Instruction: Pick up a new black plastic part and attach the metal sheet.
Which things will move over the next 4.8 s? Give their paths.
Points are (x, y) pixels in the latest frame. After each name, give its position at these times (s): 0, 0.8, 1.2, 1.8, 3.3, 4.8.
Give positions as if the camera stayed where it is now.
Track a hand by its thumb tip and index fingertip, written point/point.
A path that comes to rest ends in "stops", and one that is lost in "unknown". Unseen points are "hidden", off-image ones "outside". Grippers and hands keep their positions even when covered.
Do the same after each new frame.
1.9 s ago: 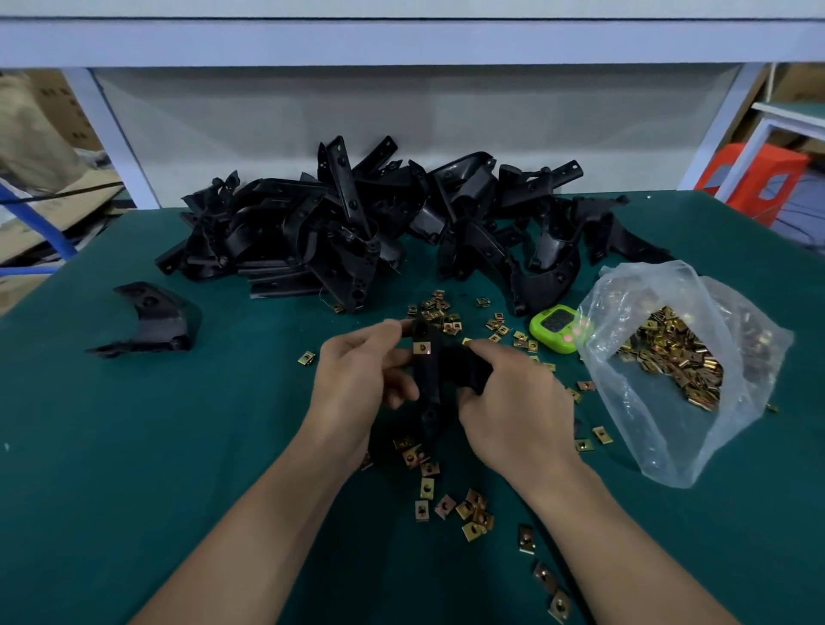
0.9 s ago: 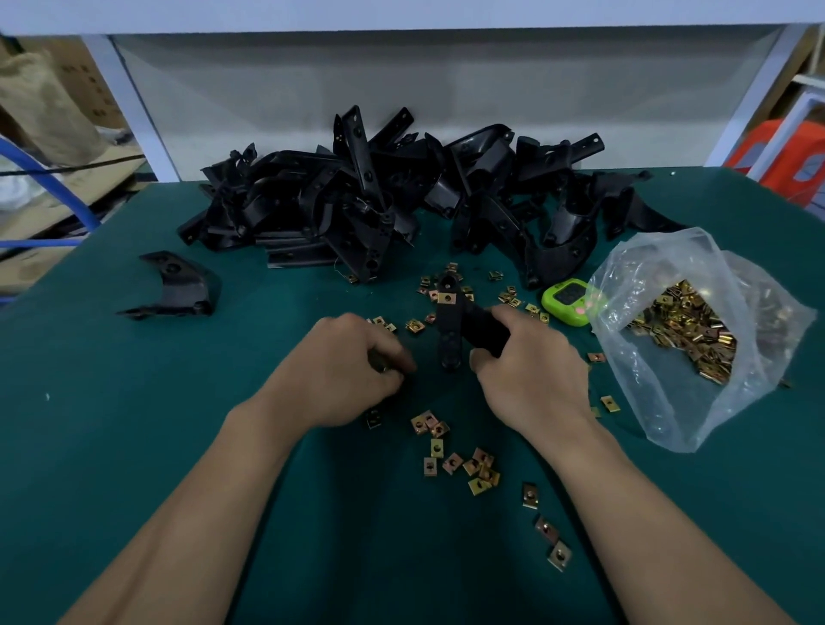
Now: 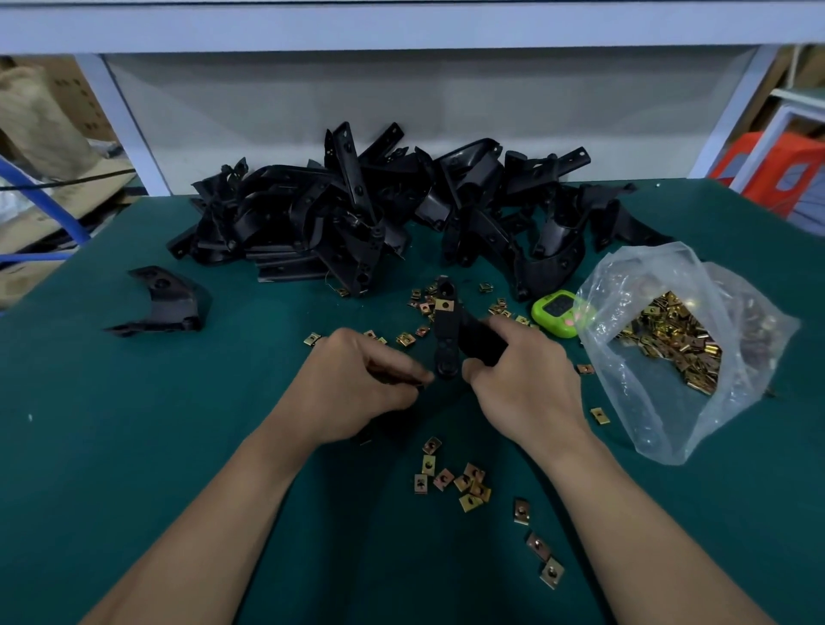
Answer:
black plastic bracket: (460, 331) (456, 335) (455, 337) (453, 339) (452, 349) (448, 340)
brass metal clip: hidden (395, 343) (385, 331) (405, 342) (425, 373) hidden
left hand: (410, 391)/(435, 375) (395, 345)/(402, 344) (373, 327)/(393, 331) (405, 354)/(403, 347) (417, 377)/(425, 337) (433, 364)/(445, 326)

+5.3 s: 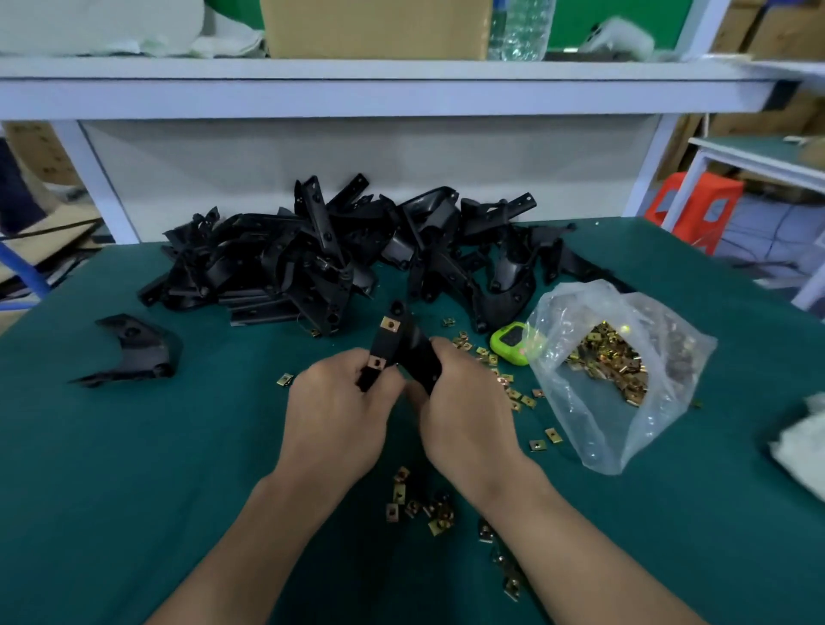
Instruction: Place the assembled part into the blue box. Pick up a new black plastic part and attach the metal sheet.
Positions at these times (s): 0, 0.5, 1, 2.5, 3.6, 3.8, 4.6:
black plastic bracket: (405, 343) (589, 335) outside hidden hidden hidden hidden
brass metal clip: (376, 362) (543, 361) hidden hidden hidden hidden hidden
bunch of loose brass clips: (420, 505) hidden hidden hidden (416, 363) (408, 331) (402, 342)
left hand: (391, 368)/(384, 395) (578, 348)/(574, 339) outside outside (416, 378)/(392, 332) (406, 334)/(402, 304) (399, 357)/(404, 315)
right hand: (410, 380)/(418, 371) (602, 413)/(600, 355) outside outside (428, 358)/(452, 326) (419, 332)/(412, 336) (419, 374)/(412, 333)

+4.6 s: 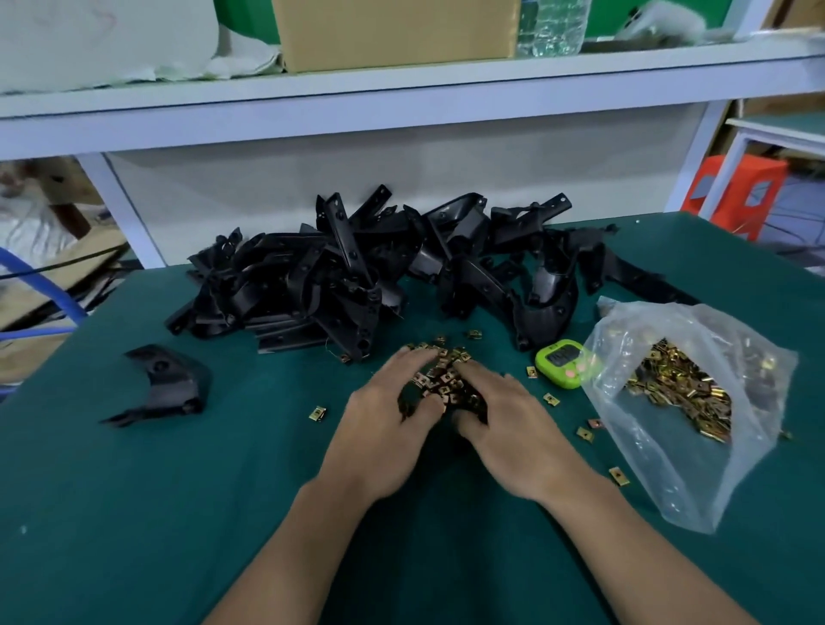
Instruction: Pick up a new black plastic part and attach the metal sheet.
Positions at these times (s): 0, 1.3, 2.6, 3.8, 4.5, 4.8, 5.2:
black plastic bracket: hidden (361, 307) (466, 379) (457, 392) (466, 392) (464, 392) (458, 394)
bunch of loose brass clips: (441, 380) (422, 442) stops
left hand: (437, 393)/(440, 346) (325, 340)/(351, 354) (437, 439)/(436, 389) (454, 452)/(460, 443) (427, 401)/(450, 391) (407, 378)/(419, 389) (441, 391)/(424, 386)
right hand: (457, 408)/(447, 362) (411, 415)/(453, 308) (478, 400)/(496, 399) (472, 421)/(478, 414) (470, 416)/(476, 415) (474, 409)/(480, 408) (494, 411)/(492, 402)

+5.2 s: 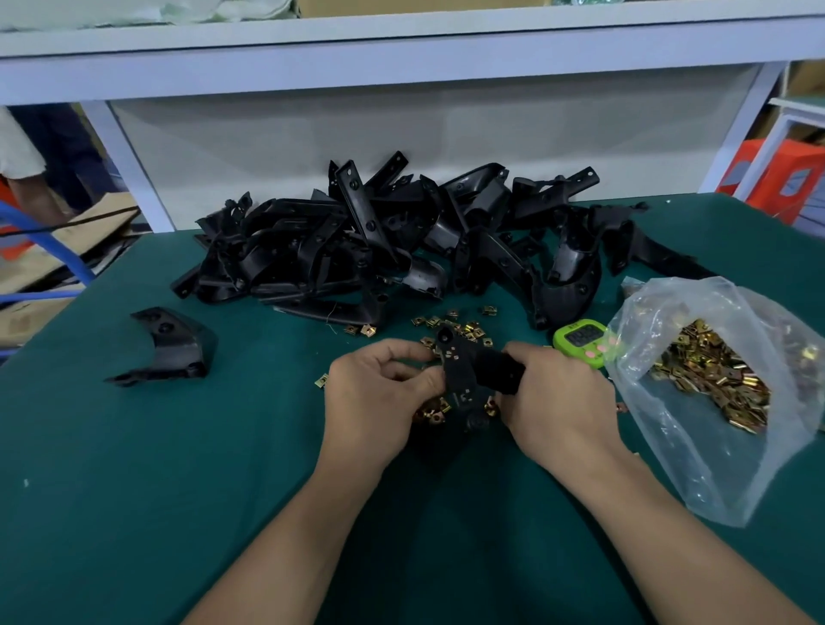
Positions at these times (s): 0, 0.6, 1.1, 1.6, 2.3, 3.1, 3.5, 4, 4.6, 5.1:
black plastic bracket: (470, 370) (480, 371) (474, 372) (470, 371) (465, 372) (466, 367) (490, 359) (489, 363) (483, 367) (481, 368)
copper-tinted metal clip: hidden (431, 351) (435, 357) (437, 359) (428, 349) (439, 366) (473, 326) (468, 330) (463, 337) (460, 340)
left hand: (453, 365)/(435, 359) (418, 354)/(432, 347) (423, 339)/(455, 369) (423, 339)/(446, 378) (438, 346)/(458, 362) (461, 369)/(456, 409) (432, 404)/(434, 380) (456, 402)/(450, 390) (407, 353)/(417, 365) (412, 354)/(420, 354)
right hand: (507, 390)/(506, 380) (516, 397)/(515, 387) (512, 391)/(505, 378) (511, 390)/(507, 380) (533, 388)/(525, 389) (527, 395)/(520, 391) (503, 385)/(512, 376) (496, 387)/(509, 367) (497, 390)/(505, 372) (497, 393)/(502, 377)

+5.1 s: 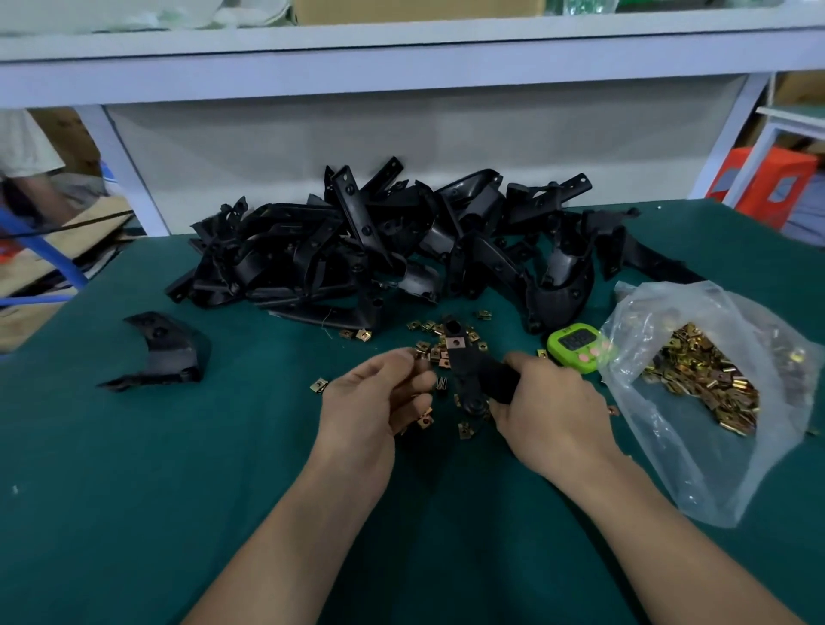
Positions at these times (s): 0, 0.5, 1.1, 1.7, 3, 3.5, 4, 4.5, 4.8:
black plastic bracket: (476, 371) (480, 370) (441, 396) (457, 379) (482, 363) (475, 366) (459, 373) (473, 368) (470, 369)
copper-tinted metal clip: (455, 343) (460, 336) (417, 355) (441, 337) (462, 342) (453, 346) (437, 359) (451, 336) (448, 339)
brass metal clip: (418, 362) hidden hidden (413, 406) (454, 384) (454, 391) (451, 387) stops
left hand: (408, 357)/(416, 357) (427, 398)/(449, 363) (422, 392)/(448, 363) (425, 402)/(460, 362) (445, 382)/(463, 396) (447, 385)/(458, 402) (455, 395)/(454, 415) (444, 376)/(469, 373) (444, 374)/(449, 377)
right hand: (493, 395)/(497, 380) (486, 384)/(491, 385) (440, 416)/(453, 419) (451, 403)/(469, 417) (520, 392)/(526, 387) (529, 393)/(519, 390) (527, 394)/(513, 395) (520, 395)/(512, 392) (515, 393)/(509, 389)

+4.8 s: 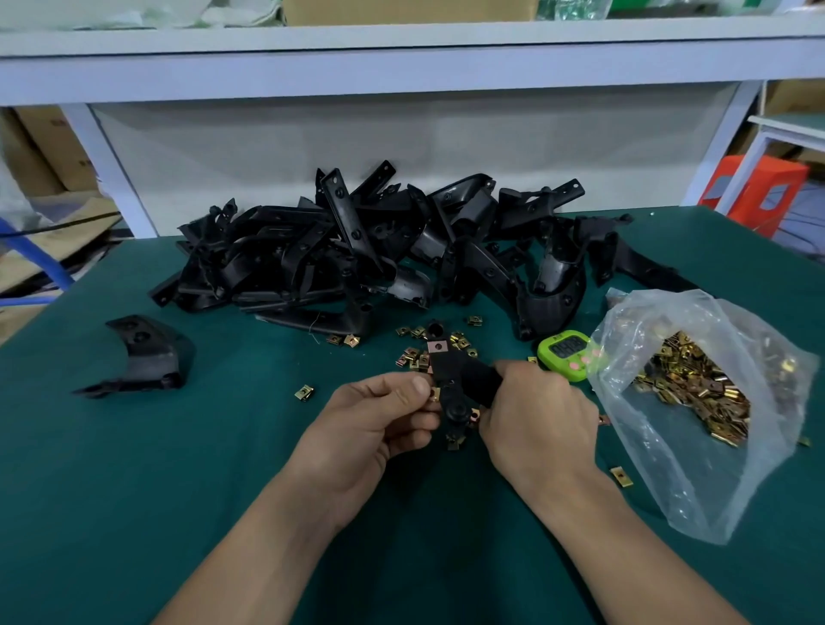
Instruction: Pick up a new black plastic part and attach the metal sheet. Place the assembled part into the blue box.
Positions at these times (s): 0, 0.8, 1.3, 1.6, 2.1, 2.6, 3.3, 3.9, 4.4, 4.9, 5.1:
black plastic bracket: (459, 378) (451, 385) (447, 350) (440, 355) (484, 401) outside hidden hidden hidden hidden hidden
copper-tinted metal clip: (437, 347) (423, 361) (418, 338) (413, 344) (419, 373) outside hidden hidden hidden hidden hidden
brass metal clip: (434, 393) (422, 384) (416, 379) (409, 386) hidden hidden hidden hidden hidden hidden hidden
left hand: (429, 384)/(435, 387) (437, 384)/(422, 362) (438, 390)/(421, 429) (423, 391)/(402, 433) (435, 387)/(447, 420) outside unknown
right hand: (504, 402)/(498, 398) (494, 402)/(491, 401) (462, 373)/(468, 355) (454, 383)/(463, 353) (540, 495)/(511, 434) outside unknown

